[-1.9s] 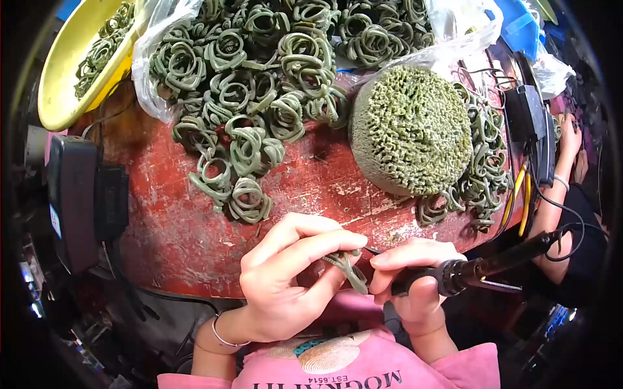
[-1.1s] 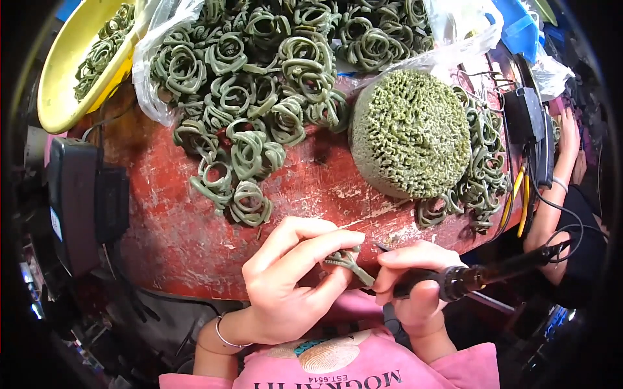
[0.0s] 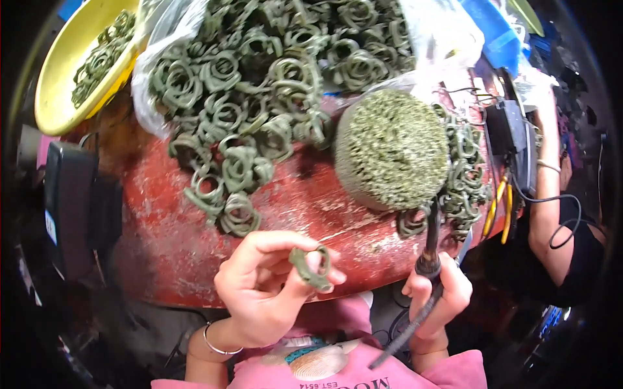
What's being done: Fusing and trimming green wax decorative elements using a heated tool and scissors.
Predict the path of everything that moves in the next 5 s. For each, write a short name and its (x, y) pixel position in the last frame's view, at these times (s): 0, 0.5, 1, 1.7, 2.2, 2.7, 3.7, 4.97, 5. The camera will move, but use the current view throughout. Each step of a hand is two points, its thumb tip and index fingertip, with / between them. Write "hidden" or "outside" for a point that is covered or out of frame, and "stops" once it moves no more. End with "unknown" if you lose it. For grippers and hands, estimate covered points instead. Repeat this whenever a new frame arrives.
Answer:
green wax ring cluster: (311, 267) (314, 269) (315, 267) (312, 267) (318, 260) (332, 246) (334, 273) (338, 279) (337, 279)
black soldering iron: (428, 261) (386, 287) (386, 285) (393, 286) (395, 285) (404, 276) (441, 310) (428, 306) (427, 306)
thin dark-handled trimming blade: (425, 309) (404, 319) (403, 315) (409, 314) (409, 313) (414, 312) (432, 315) (420, 314) (419, 314)
left hand: (319, 257)/(304, 243) (313, 262)/(305, 244) (319, 253)/(305, 241) (314, 253)/(301, 241) (313, 257)/(307, 230) (313, 257)/(311, 214) (322, 268)/(322, 246) (331, 278)/(332, 257) (333, 279)/(334, 258)
right hand: (400, 277)/(420, 261) (361, 305)/(387, 283) (362, 304)/(389, 280) (366, 306)/(390, 283) (368, 304)/(389, 280) (382, 294)/(396, 280) (448, 324)/(408, 289) (373, 335)/(356, 290) (373, 336)/(356, 291)

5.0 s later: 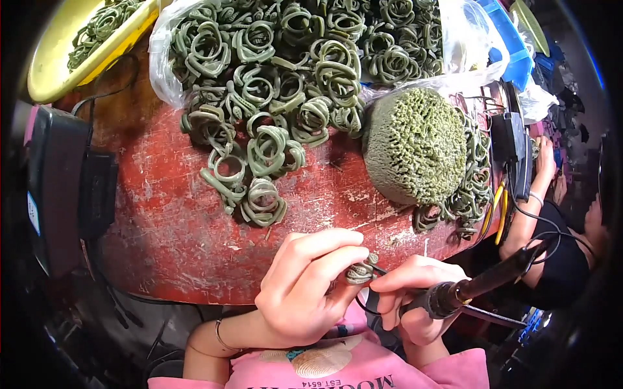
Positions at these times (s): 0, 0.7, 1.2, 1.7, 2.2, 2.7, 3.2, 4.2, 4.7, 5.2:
green wax ring cluster: (360, 270) (361, 270) (369, 284) (402, 270) (397, 265) (397, 254) (395, 259) (386, 290) (393, 289) (391, 290)
black soldering iron: (456, 294) (455, 303) (446, 295) (477, 275) (472, 270) (474, 256) (477, 251) (492, 276) (487, 289) (486, 292)
thin dark-handled trimming blade: (448, 301) (445, 307) (443, 303) (462, 295) (458, 287) (458, 276) (459, 270) (476, 275) stops
left hand: (351, 271)/(362, 249) (349, 268)/(360, 247) (359, 273)/(370, 244) (368, 284)/(380, 244) (372, 282)/(374, 241) (371, 266)/(373, 239) (378, 270)/(385, 234) (389, 276)/(391, 265) (393, 278)/(393, 261) (398, 283)/(401, 265)
right hand: (415, 325)/(379, 282) (376, 326)/(382, 280) (372, 320)/(392, 279) (405, 292)/(416, 278) (397, 288)/(415, 268) (405, 274)/(414, 263) (404, 270)/(417, 258) (464, 288)/(441, 258) (455, 287)/(427, 275) (443, 286)/(427, 282)

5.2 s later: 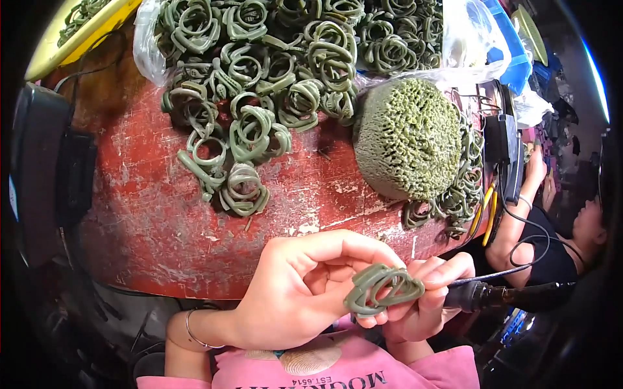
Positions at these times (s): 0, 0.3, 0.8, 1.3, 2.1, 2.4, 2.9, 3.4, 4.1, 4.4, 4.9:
green wax ring cluster: (383, 291) (386, 291) (384, 294) (387, 296) (391, 296) (392, 298) (394, 295) (400, 307) (398, 283) (399, 282) (401, 287)
black soldering iron: (480, 296) (481, 295) (478, 305) (479, 310) (476, 314) (473, 313) (471, 321) (477, 312) (471, 313) (465, 318) (473, 310)
thin dark-handled trimming blade: (469, 280) (469, 279) (469, 287) (467, 291) (468, 295) (465, 294) (464, 301) (468, 295) (472, 296) (468, 300) (472, 293)
left hand: (390, 284)/(392, 265) (391, 285)/(393, 264) (386, 285)/(390, 265) (386, 288)/(392, 265) (388, 289)/(394, 272) (390, 290)/(398, 270) (388, 295)/(399, 275) (392, 303)/(402, 284) (390, 285)/(395, 270) (386, 282)/(394, 273) (397, 282)/(401, 276)
right hand: (435, 288)/(419, 283) (443, 289)/(427, 282) (438, 291)/(417, 292) (438, 284)/(429, 284) (423, 302)/(432, 285) (423, 307)/(438, 288) (402, 304)/(434, 287) (430, 288)/(451, 277) (419, 286)/(437, 277) (414, 289)/(434, 279) (431, 284)/(444, 278)

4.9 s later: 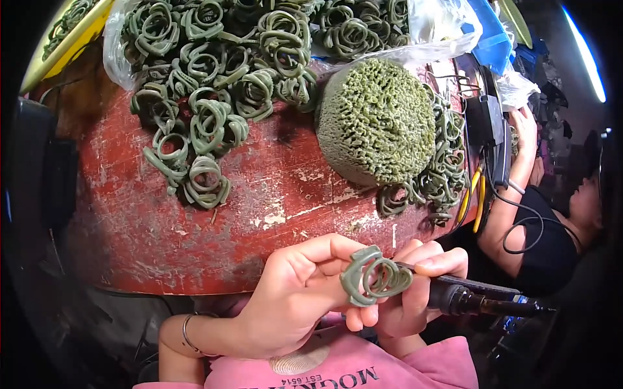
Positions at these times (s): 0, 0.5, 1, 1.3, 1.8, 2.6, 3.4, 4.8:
green wax ring cluster: (375, 277) (374, 270) (375, 271) (374, 275) (370, 290) (361, 271) (365, 280) (376, 269)
black soldering iron: (459, 300) (465, 277) (465, 276) (464, 265) (446, 251) (449, 267) (453, 268) (466, 292)
thin dark-handled trimming blade: (458, 281) (457, 259) (457, 257) (458, 247) (451, 234) (467, 216) (470, 213) (456, 273)
left hand: (369, 272)/(375, 266) (369, 266)/(372, 253) (370, 267)/(370, 258) (367, 268)/(374, 259) (352, 275)/(375, 256) (340, 262)/(359, 232) (317, 281)/(346, 283) (342, 282)/(330, 260)
right hand: (410, 273)/(425, 266) (416, 271)/(424, 253) (414, 269)/(423, 253) (415, 265)/(422, 250) (392, 246)/(382, 234) (389, 259)/(390, 234) (395, 257)/(393, 245) (446, 284)/(421, 256)

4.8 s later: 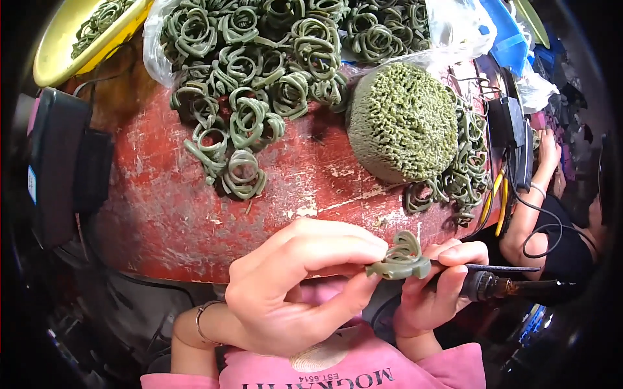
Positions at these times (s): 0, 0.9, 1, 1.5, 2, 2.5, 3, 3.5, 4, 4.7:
green wax ring cluster: (400, 259) (399, 256) (402, 260) (412, 264) (415, 260) (414, 265) (417, 266) (416, 267) (421, 266) (428, 264)
black soldering iron: (484, 286) (481, 299) (482, 303) (482, 307) (481, 306) (480, 308) (481, 304) (480, 298) (484, 303) (480, 308)
thin dark-handled trimming blade: (475, 267) (477, 279) (479, 284) (479, 286) (476, 285) (475, 289) (475, 284) (471, 280) (472, 285) (474, 290)
left hand: (367, 271)/(357, 248) (368, 275)/(368, 242) (369, 279)/(370, 248) (383, 285)/(384, 252) (383, 277)/(376, 250) (383, 285)/(374, 256) (389, 283)/(380, 255) (388, 276)/(383, 249) (391, 274)/(395, 245) (401, 277)/(390, 250)
right hand: (466, 276)/(443, 251) (459, 284)/(440, 262) (457, 290)/(445, 264) (461, 289)/(452, 272) (454, 280)/(450, 278) (447, 277)/(461, 269) (454, 283)/(456, 268) (455, 286)/(452, 267) (453, 279)/(462, 271) (428, 284)/(447, 279)

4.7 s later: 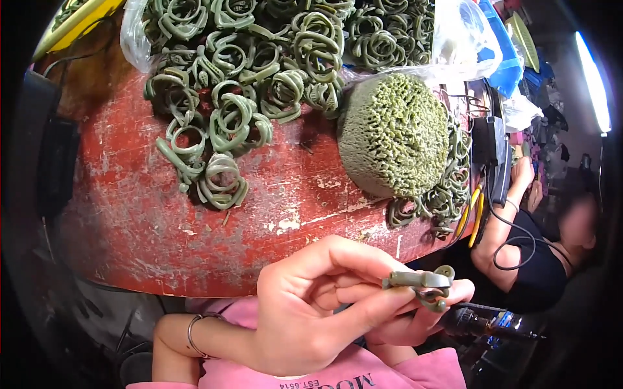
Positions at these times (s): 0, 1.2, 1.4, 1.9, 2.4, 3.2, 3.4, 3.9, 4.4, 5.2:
green wax ring cluster: (422, 285) (419, 307) (416, 314) (411, 310) (410, 316) (409, 315) (409, 315) (411, 306) (409, 295) (400, 292)
black soldering iron: (463, 321) (475, 308) (467, 298) (477, 319) (470, 316) (465, 313) (466, 312) (462, 320) (461, 316) (487, 296)
thin dark-handled trimming blade: (458, 304) (467, 290) (472, 277) (472, 303) (457, 303) (456, 299) (457, 298) (458, 303) (458, 298) (482, 277)
left hand: (393, 297)/(383, 271) (394, 305)/(400, 280) (392, 308)/(397, 290) (376, 307)/(391, 282) (378, 316)/(393, 287) (390, 322)/(382, 290) (389, 319)/(382, 288) (393, 310)/(379, 281) (392, 302)/(375, 273) (373, 304)/(378, 279)
right hand: (413, 299)/(431, 294) (445, 296)/(438, 289) (428, 290)/(411, 272) (467, 319)/(433, 294) (454, 318)/(431, 291) (444, 309)/(427, 300) (453, 311)/(433, 300) (444, 313)/(427, 293) (445, 306)/(430, 293) (489, 276)/(467, 265)

